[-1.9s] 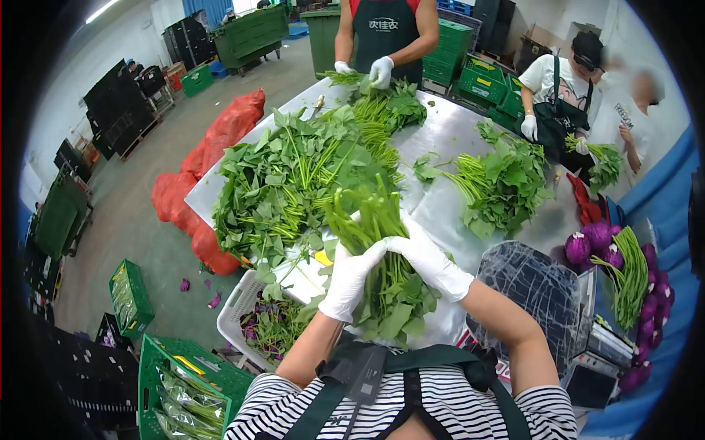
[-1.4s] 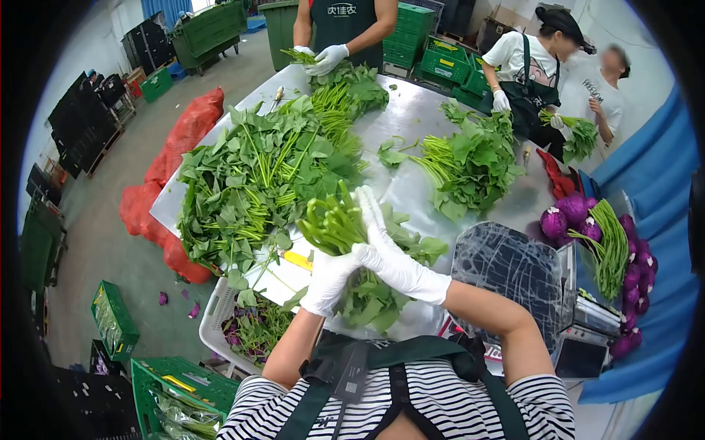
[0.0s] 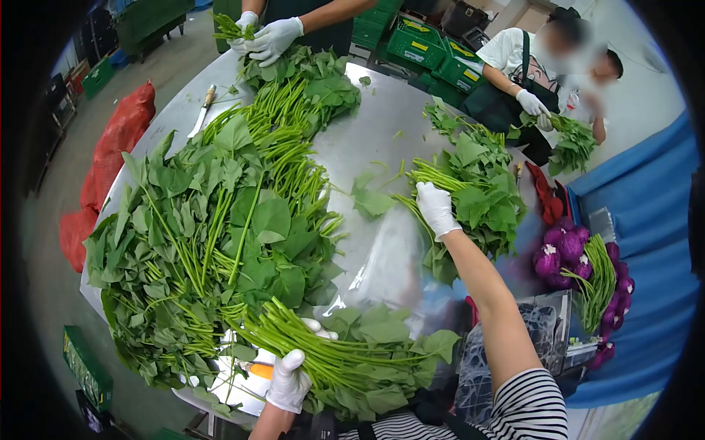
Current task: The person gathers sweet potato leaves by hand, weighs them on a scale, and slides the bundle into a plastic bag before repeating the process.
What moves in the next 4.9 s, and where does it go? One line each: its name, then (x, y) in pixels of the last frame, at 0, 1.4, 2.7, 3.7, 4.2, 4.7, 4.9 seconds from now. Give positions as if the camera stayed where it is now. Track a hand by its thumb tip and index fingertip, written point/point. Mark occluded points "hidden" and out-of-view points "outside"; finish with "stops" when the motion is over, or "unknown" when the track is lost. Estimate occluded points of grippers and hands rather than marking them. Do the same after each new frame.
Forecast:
bunch of sweet potato leaves: (344, 359) (348, 363) (344, 359) (346, 356) (342, 365) outside outside
left hand: (300, 353)/(311, 324) (301, 356)/(311, 326) (303, 350)/(313, 322) (302, 349)/(310, 321) (315, 353)/(321, 321) outside/(365, 391) outside/(365, 415)
right hand: (422, 193)/(422, 192) (412, 183)/(413, 184) (400, 185)/(404, 185) (401, 191)/(404, 189) (402, 187)/(399, 189) outside/(332, 389) outside/(336, 421)

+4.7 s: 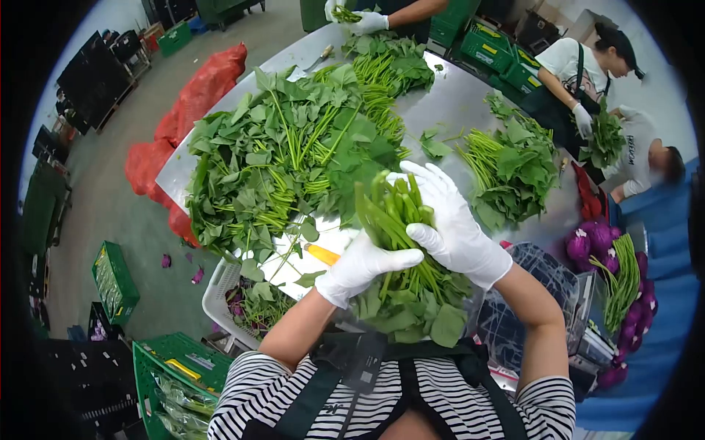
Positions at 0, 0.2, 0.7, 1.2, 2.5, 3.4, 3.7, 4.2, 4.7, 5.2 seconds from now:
bunch of sweet potato leaves: (408, 264) (403, 291) (397, 330) (405, 378) (404, 394) (417, 345) (453, 331) (457, 347) (448, 324) (472, 331)
left hand: (422, 257)/(416, 206) (415, 275)/(412, 226) (410, 310)/(399, 260) (418, 353)/(406, 303) (414, 369)/(429, 339) (445, 327)/(446, 292) (484, 321)/(481, 285) (508, 375)/(535, 283) (536, 379)/(543, 248) (552, 311)/(545, 260)
right hand: (401, 236)/(397, 183) (395, 259)/(394, 204) (417, 293)/(412, 291) (416, 344)/(421, 348) (386, 355)/(389, 324) (459, 346)/(518, 280) (420, 334)/(500, 292) (453, 332)/(514, 278) (480, 286)/(506, 249) (501, 309)/(523, 273)

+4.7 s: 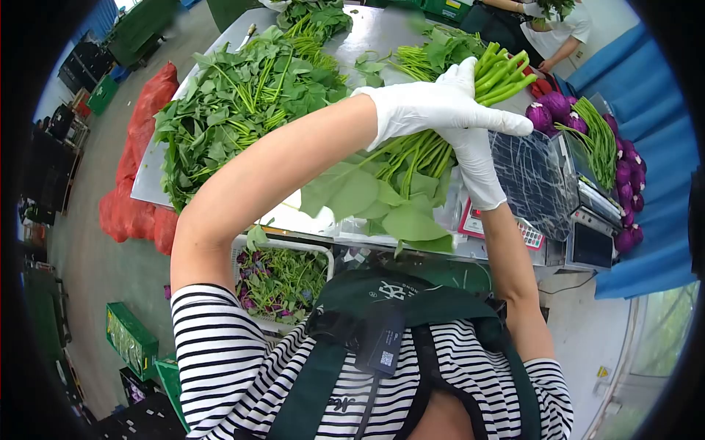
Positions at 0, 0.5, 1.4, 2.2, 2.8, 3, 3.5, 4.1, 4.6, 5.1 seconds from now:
bunch of sweet potato leaves: (424, 154) (441, 151) (577, 167) (527, 173) (519, 169) stops
left hand: (523, 134)/(472, 64) (491, 71)/(474, 64) (490, 210)/(496, 186) (483, 215)/(494, 199) (476, 191)/(484, 172) (478, 177)/(479, 161) (490, 216)/(494, 190) (468, 183)/(466, 165) (410, 142)/(410, 134) (407, 124)/(407, 121)
right hand: (433, 106)/(444, 80) (461, 115)/(468, 91) (608, 172)/(601, 156) (509, 168)/(503, 138) (540, 143)/(535, 105) (538, 145)/(532, 105) (519, 154)/(521, 121) (491, 75)/(486, 62) (414, 82)/(421, 81) (429, 74)/(431, 76)

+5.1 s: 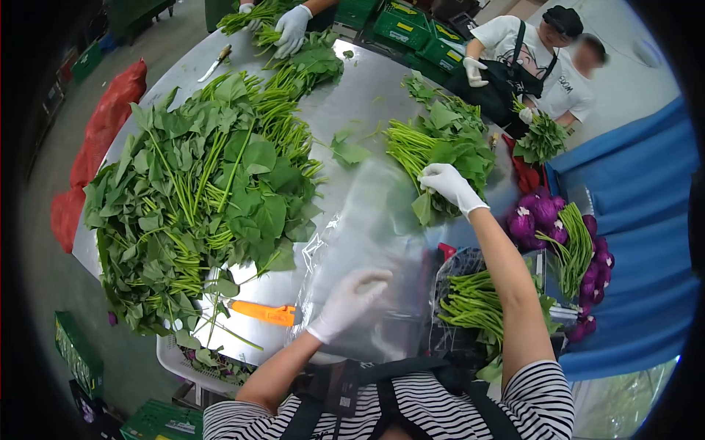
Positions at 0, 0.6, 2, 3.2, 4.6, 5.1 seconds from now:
few sweet potato stems: (427, 185) (432, 188) (464, 333) (487, 327) (506, 300) hidden
left hand: (385, 284)/(386, 274) (402, 193)/(406, 184) (415, 346)/(412, 289) (237, 395)/(211, 364) (463, 295)/(451, 287) (471, 302)/(463, 294)
right hand: (422, 181)/(423, 182) (436, 182)/(427, 173) (448, 318)/(430, 325) (464, 339)/(457, 333) (516, 315)/(521, 304) (519, 320)/(523, 309)

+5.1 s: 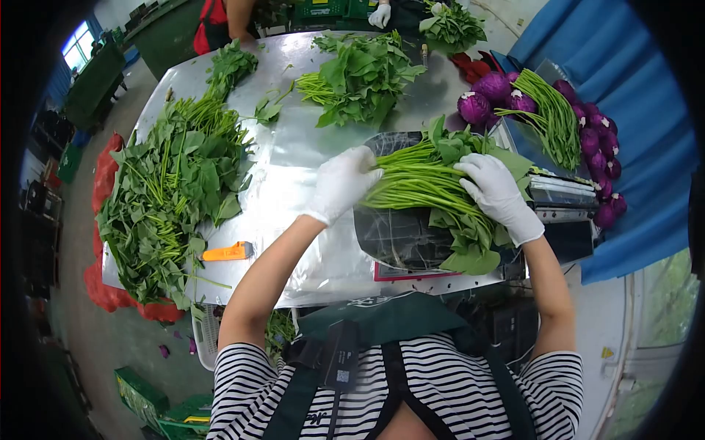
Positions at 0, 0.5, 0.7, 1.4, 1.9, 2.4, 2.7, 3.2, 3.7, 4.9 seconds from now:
bunch of sweet potato leaves: (443, 189) (446, 188) (446, 186) (443, 189) (443, 189) (439, 186) (444, 164) (445, 170) (446, 172) (445, 191)
dark shiny wrapping sheet: (419, 207) (419, 207) (419, 207) (419, 207) (419, 207) (420, 185) (438, 187) (434, 186) (436, 187) (451, 201)
left hand: (380, 176)/(369, 171) (391, 185)/(388, 181) (391, 182)/(387, 181) (160, 223)/(165, 218) (240, 245)/(242, 223) (425, 245)/(427, 236) (442, 182)/(435, 170) (434, 177)/(424, 169) (431, 175)/(424, 169) (443, 209)/(451, 167)
right hand: (464, 183)/(461, 167) (430, 192)/(430, 161) (431, 191)/(429, 160) (438, 174)/(433, 135) (415, 169)/(407, 131) (460, 194)/(458, 163) (464, 193)/(454, 169) (426, 135)/(426, 132) (432, 144)/(441, 129) (475, 223)/(471, 155)

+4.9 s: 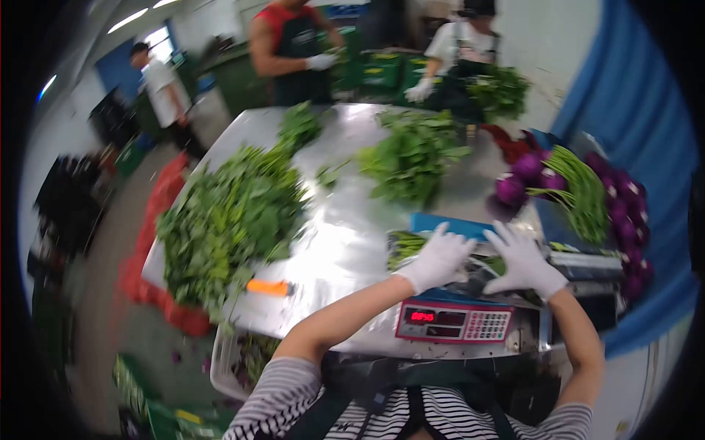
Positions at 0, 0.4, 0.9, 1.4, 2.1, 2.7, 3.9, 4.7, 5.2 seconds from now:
bunch of sweet potato leaves: (468, 264) (446, 261) hidden hidden hidden hidden hidden hidden (389, 345)
dark shiny wrapping sheet: (471, 273) (450, 270) (433, 295) (420, 293) (433, 298) (429, 308) (423, 316) (401, 342) (372, 354)
clear plastic bag: (347, 253) (347, 253) (347, 253) (347, 253) (343, 275) (347, 273) (342, 278) (333, 278) (325, 270)
left hand: (462, 278)/(472, 242) (459, 283)/(466, 252) (345, 300)/(341, 279) (342, 324)/(343, 313) (354, 316)/(356, 305) (363, 314)/(362, 305) (355, 338)/(353, 328) (354, 303)/(358, 297) (364, 273)/(360, 276)
right hand: (489, 292)/(491, 232) (496, 295)/(483, 247) (460, 320)/(463, 296) (426, 337)/(446, 318) (441, 340)/(452, 329) (436, 355)/(451, 338) (432, 362)/(443, 347) (421, 393)/(439, 357) (393, 421)/(410, 379)

